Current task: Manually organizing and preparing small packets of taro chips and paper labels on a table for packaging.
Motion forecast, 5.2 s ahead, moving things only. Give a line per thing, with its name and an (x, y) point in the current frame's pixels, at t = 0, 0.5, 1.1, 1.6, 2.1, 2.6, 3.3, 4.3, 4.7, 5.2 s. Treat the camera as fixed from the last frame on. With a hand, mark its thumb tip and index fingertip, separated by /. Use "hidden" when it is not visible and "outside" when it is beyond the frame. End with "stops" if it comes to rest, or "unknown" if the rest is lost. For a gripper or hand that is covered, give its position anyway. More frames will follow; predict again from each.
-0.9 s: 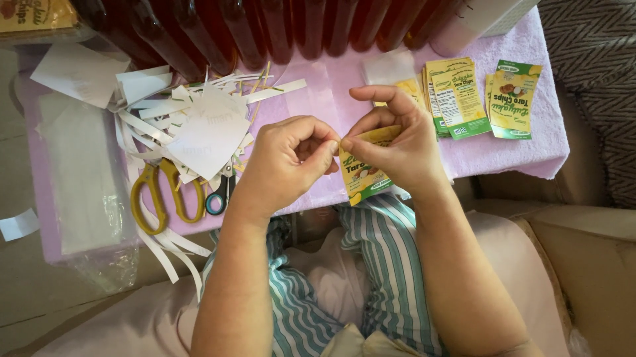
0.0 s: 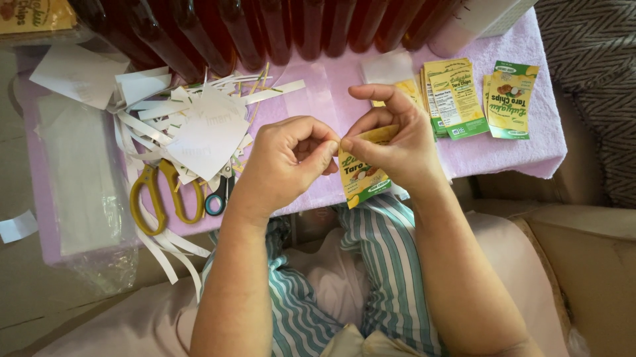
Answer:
yellow and green taro chips sticker label: (366, 167) (365, 167) (364, 166) (364, 163) (363, 165) (364, 167) (366, 168) (367, 168) (364, 164) (343, 131)
left hand: (335, 144)/(339, 149) (333, 144)/(338, 150) (334, 144)/(336, 151) (330, 143)/(331, 148) (330, 138)/(329, 146) (330, 137)/(333, 148) (333, 144)/(338, 151) (335, 147)/(339, 152) (328, 145)/(329, 152) (326, 129)/(328, 135)
right hand: (338, 150)/(351, 94) (339, 151)/(349, 95) (339, 151)/(350, 96) (340, 147)/(347, 97) (340, 144)/(348, 95) (339, 148)/(350, 94) (341, 152)/(351, 93) (339, 155)/(353, 91) (335, 149)/(347, 95) (334, 128)/(368, 81)

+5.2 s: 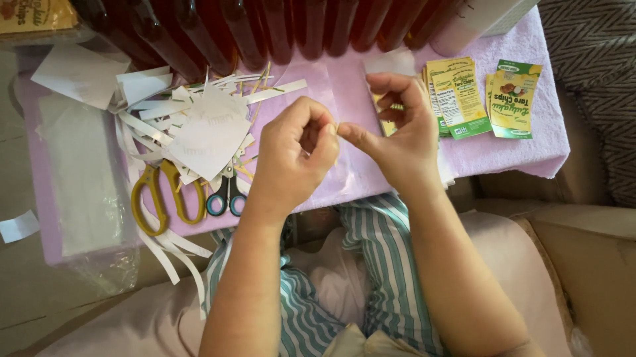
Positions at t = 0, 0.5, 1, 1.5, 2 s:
yellow and green taro chips sticker label: (345, 131) (324, 97) (322, 91) (335, 92) (320, 112)
left hand: (328, 129)/(331, 135) (336, 130)/(338, 133) (326, 106)/(325, 110) (305, 101)/(310, 91) (303, 114)/(308, 90)
right hand: (336, 128)/(371, 80) (343, 121)/(344, 107) (344, 116)/(339, 102) (355, 108)/(347, 93) (342, 115)/(346, 84)

